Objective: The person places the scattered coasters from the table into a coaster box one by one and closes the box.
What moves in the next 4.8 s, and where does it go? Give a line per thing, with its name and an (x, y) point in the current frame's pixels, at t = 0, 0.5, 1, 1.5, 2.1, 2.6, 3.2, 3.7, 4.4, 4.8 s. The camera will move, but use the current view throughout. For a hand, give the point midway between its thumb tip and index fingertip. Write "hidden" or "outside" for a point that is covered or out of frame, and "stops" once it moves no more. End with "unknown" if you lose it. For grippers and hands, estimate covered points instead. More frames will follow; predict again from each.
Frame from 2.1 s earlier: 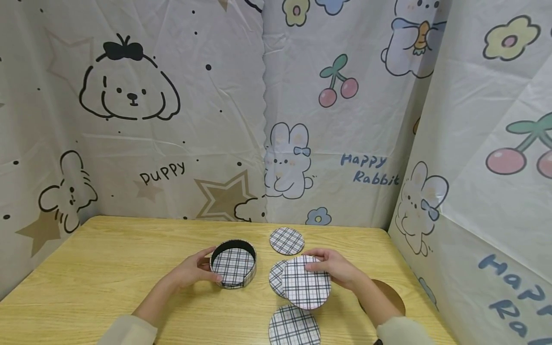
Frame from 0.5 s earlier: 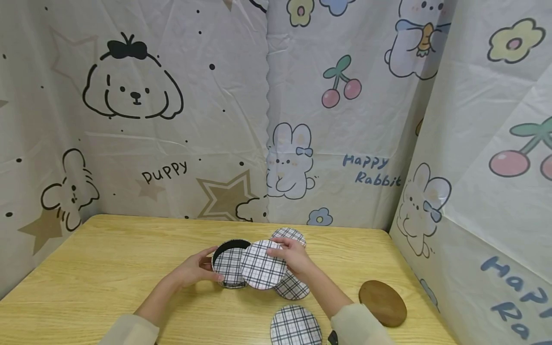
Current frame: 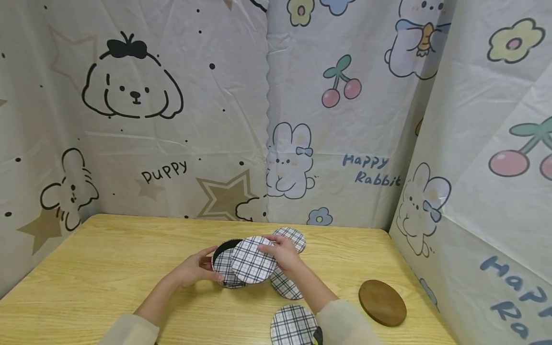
round plaid coaster: (254, 260) (243, 258) (237, 255) (232, 257) (233, 258) (235, 259) (235, 265) stops
right hand: (260, 239) (252, 237) (249, 238) (245, 241) (247, 243) (250, 245) (251, 247) (264, 248) (291, 246) (302, 245)

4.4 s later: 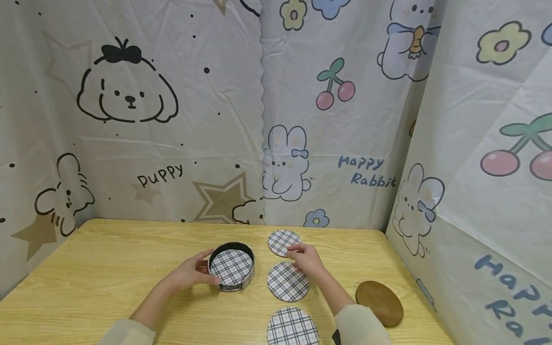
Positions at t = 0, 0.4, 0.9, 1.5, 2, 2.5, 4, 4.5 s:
right hand: (287, 248) (298, 247) (299, 242) (297, 242) (294, 245) (294, 246) (298, 238) (299, 240)

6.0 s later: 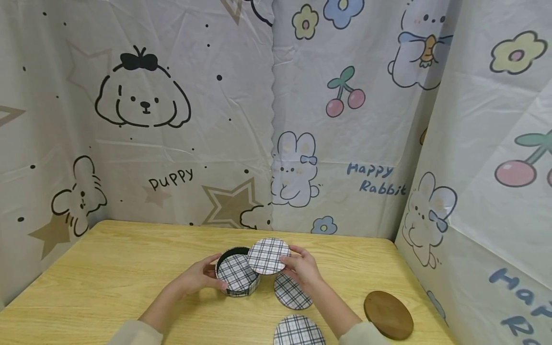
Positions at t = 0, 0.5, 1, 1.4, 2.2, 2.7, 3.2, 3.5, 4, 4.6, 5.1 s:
round plaid coaster: (268, 256) (259, 258) (244, 263) (240, 266) stops
right hand: (285, 249) (275, 250) (262, 254) (256, 256) (252, 255) (254, 257) (258, 261) (266, 261) (289, 263) (306, 267) (308, 271)

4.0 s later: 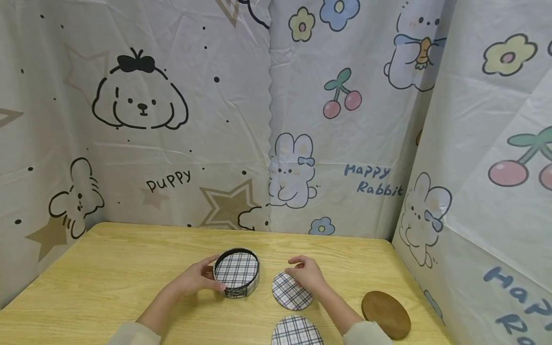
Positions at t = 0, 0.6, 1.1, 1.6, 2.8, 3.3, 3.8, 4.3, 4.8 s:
round plaid coaster: (292, 289) (292, 289) (292, 289) (293, 291) (291, 292) (291, 285) (286, 275) (278, 269) (268, 266)
right hand: (287, 264) (304, 268) (306, 271) (301, 275) (301, 272) (303, 267) (299, 259) (292, 254) (284, 252)

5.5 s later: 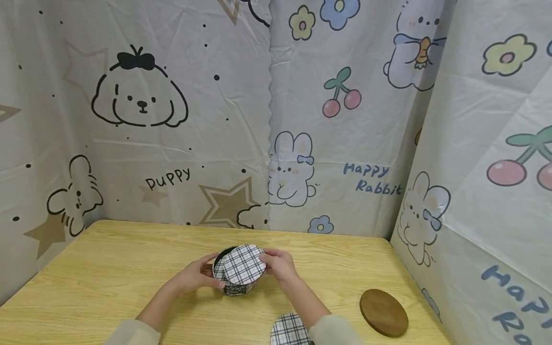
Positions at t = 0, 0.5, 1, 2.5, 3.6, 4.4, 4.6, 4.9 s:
right hand: (261, 250) (254, 251) (252, 257) (251, 261) (281, 282) (294, 311) (296, 315) (296, 318)

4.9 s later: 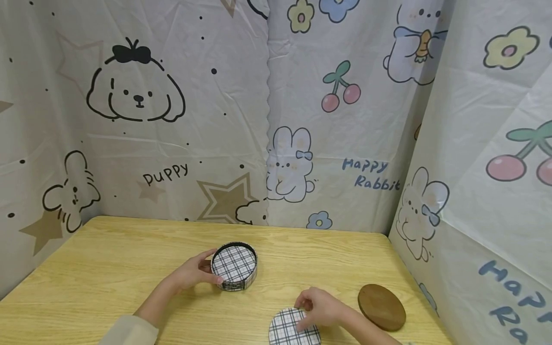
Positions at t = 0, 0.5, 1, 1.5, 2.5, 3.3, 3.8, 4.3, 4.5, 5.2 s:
round plaid coaster: (294, 330) (295, 330) (296, 329) (295, 328) (289, 308) (283, 288) (279, 278) (272, 272) (268, 269) (254, 261)
right hand: (294, 314) (297, 315) (295, 312) (294, 305) (295, 282) (293, 267) (291, 260) (285, 255) (282, 253) (270, 246)

